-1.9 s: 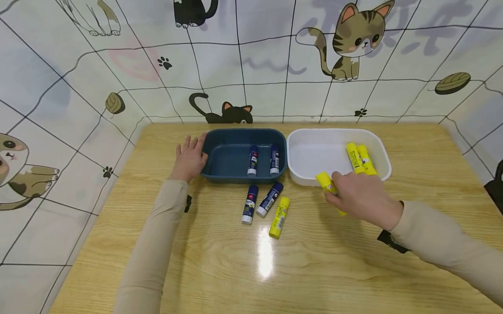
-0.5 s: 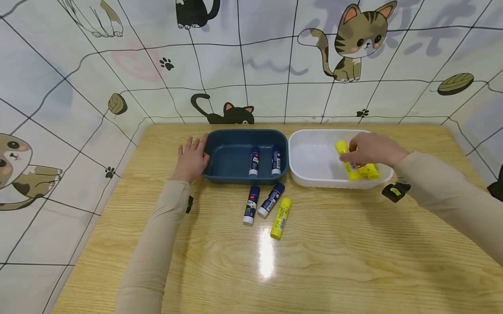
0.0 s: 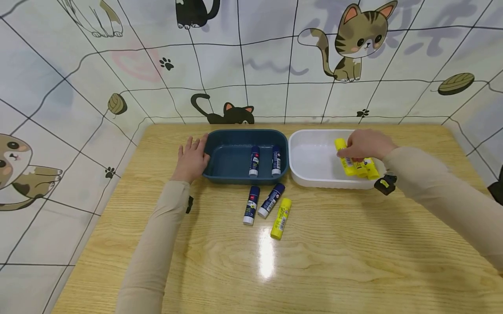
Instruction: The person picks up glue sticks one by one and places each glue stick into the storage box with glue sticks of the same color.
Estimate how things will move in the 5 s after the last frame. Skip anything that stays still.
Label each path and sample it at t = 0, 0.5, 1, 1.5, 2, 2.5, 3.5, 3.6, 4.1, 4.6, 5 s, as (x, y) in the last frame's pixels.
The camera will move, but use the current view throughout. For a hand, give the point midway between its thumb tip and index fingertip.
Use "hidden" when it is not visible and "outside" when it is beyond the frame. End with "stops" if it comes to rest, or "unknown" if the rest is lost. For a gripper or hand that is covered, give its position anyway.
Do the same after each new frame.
yellow glue stick: (345, 157) (346, 158) (346, 161) (345, 163) (339, 162) (332, 160) stops
right hand: (349, 158) (350, 157) (350, 160) (351, 159) (352, 158) (344, 164) (322, 190) (319, 195) (303, 212) (282, 217) (278, 222)

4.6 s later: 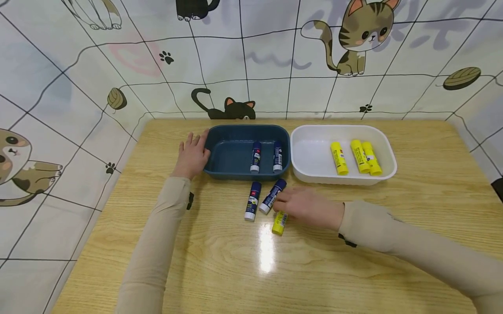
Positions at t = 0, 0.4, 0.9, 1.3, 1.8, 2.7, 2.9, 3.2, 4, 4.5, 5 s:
yellow glue stick: (281, 219) (279, 223) (287, 227) (296, 228) (305, 221) (319, 187) (322, 180) (326, 169) (327, 161) (332, 165) (341, 164)
right hand: (284, 213) (280, 218) (289, 222) (298, 223) (309, 218) (322, 186) (328, 176) (332, 165) (334, 161) (337, 164) (341, 161)

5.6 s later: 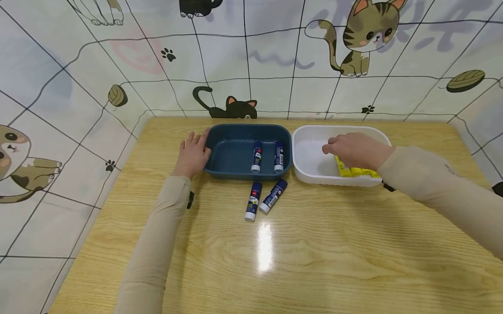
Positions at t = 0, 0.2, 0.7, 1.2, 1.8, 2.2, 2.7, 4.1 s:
right hand: (339, 159) (337, 157) (330, 164) (309, 182) (296, 197) (281, 200) (273, 199) (280, 202)

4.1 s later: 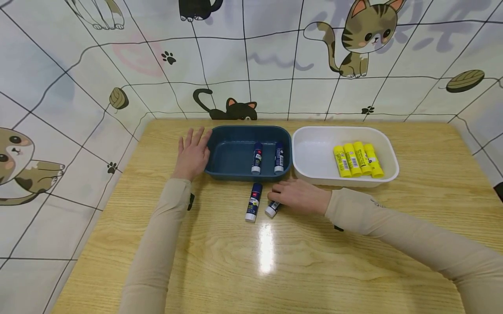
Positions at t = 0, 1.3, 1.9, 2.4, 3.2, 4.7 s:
dark blue glue stick: (276, 204) (272, 212) (267, 199) (258, 181) (261, 162) hidden
right hand: (280, 202) (276, 207) (273, 195) (266, 176) (263, 160) (260, 170)

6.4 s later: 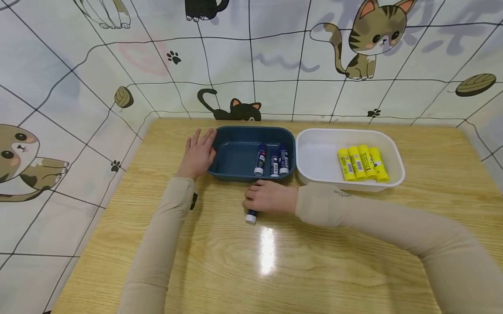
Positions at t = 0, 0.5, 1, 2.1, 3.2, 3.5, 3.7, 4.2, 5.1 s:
dark blue glue stick: (252, 211) (253, 213) (257, 212) (248, 153) (266, 167) (262, 170) (262, 168) (264, 163) (264, 163)
right hand: (254, 206) (253, 209) (261, 206) (253, 147) (268, 161) (262, 161) (260, 157) (265, 136) (303, 143)

